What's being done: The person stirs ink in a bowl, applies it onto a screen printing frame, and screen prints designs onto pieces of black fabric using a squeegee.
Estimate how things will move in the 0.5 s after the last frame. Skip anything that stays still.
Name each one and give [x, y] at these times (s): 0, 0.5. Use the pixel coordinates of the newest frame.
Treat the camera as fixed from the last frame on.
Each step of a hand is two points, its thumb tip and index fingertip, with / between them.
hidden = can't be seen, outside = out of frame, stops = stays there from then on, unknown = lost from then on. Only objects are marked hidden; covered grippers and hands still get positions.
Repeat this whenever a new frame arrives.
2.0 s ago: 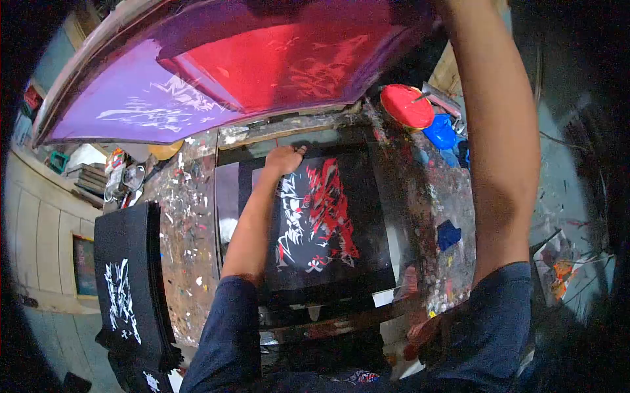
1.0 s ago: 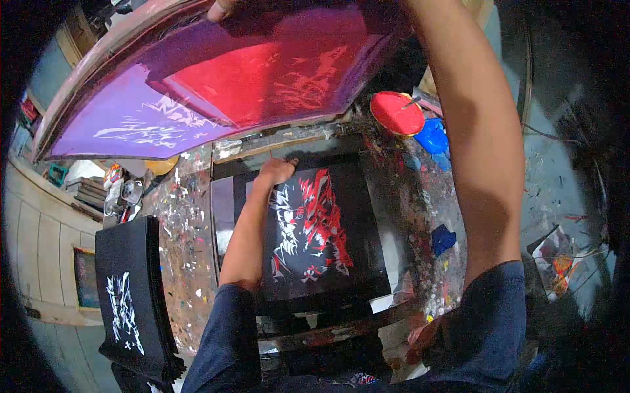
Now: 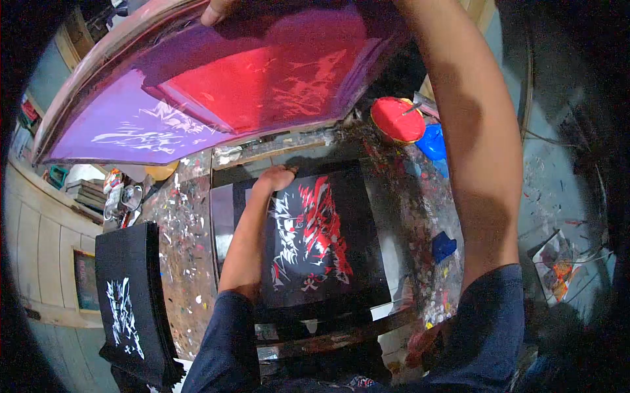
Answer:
left hand: [295, 168]/[285, 174] [306, 163]/[295, 163]
right hand: [204, 31]/outside [228, 16]/outside

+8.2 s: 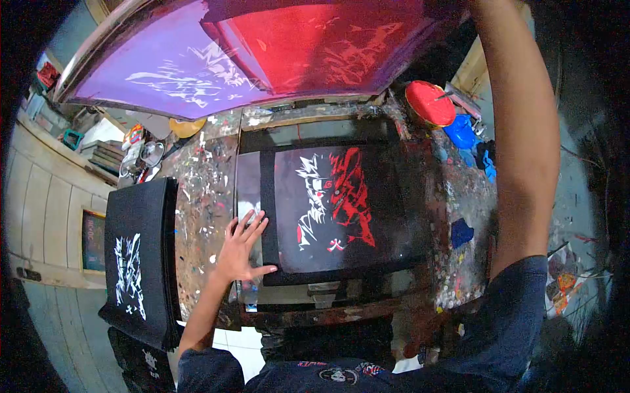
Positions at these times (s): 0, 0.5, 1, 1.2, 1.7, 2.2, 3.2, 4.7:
purple and red screen printing frame: hidden hidden hidden [262, 37] [251, 42] [262, 42] [296, 216] [293, 215]
transparent film with red design: [349, 206] [349, 206] [349, 206] [349, 206] [349, 206] [366, 199] [456, 181] [456, 181]
ink-stained squeegee: hidden hidden hidden hidden hidden hidden [342, 288] [316, 133]

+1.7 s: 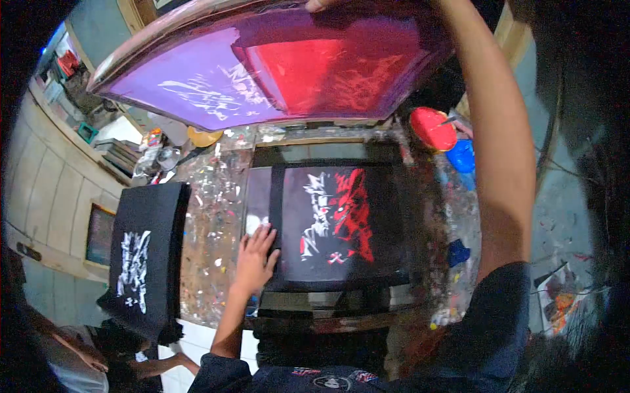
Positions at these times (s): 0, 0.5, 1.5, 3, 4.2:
purple and red screen printing frame: [274, 69] [283, 70] [301, 228] stops
transparent film with red design: [349, 221] [367, 217] [455, 203] stops
ink-stained squeegee: hidden hidden [339, 296] [324, 152] [336, 296]
left hand: [276, 252]/[273, 230] [363, 235]/[367, 216] [282, 312]/[267, 293] [283, 313]/[268, 295] [286, 312]/[267, 301]
right hand: [319, 9]/outside [322, 10]/outside [346, 318]/[348, 299] [327, 159]/[338, 142] [346, 310]/[347, 296]

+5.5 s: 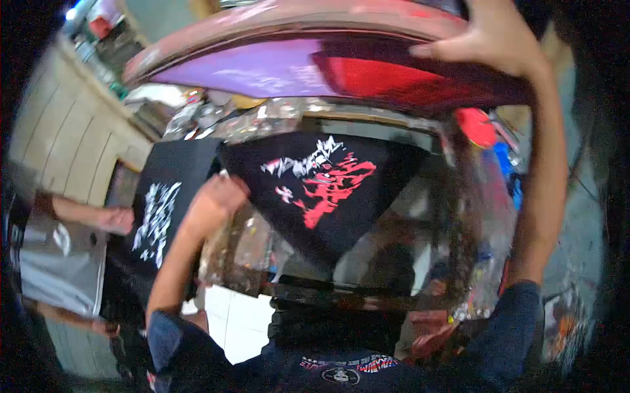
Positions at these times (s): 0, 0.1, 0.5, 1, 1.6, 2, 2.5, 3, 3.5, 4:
purple and red screen printing frame: [335, 61] [299, 62] [293, 69] [291, 70] [293, 70] [289, 68] [296, 65] [324, 58] [342, 53] [362, 48]
black fabric piece with red and white print: [323, 187] [273, 189] [194, 215] [157, 207] [157, 207] [157, 207] [157, 207] hidden hidden hidden
black fabric piece with white print: [162, 211] [162, 211] [162, 211] [162, 211] [162, 211] [165, 208] [166, 211] [263, 213] [317, 212] [375, 211]
left hand: [234, 208]/[242, 197] [175, 193]/[182, 179] [119, 230]/[122, 209] [145, 288]/[139, 274] [147, 284]/[151, 265] [151, 284]/[158, 259] [180, 275]/[186, 247] [324, 263]/[332, 232] unknown
right hand: [431, 44]/outside [435, 33]/outside [416, 17]/outside [416, 13]/outside [417, 13]/outside [411, 15]/outside [415, 16]/outside [418, 12]/outside unknown

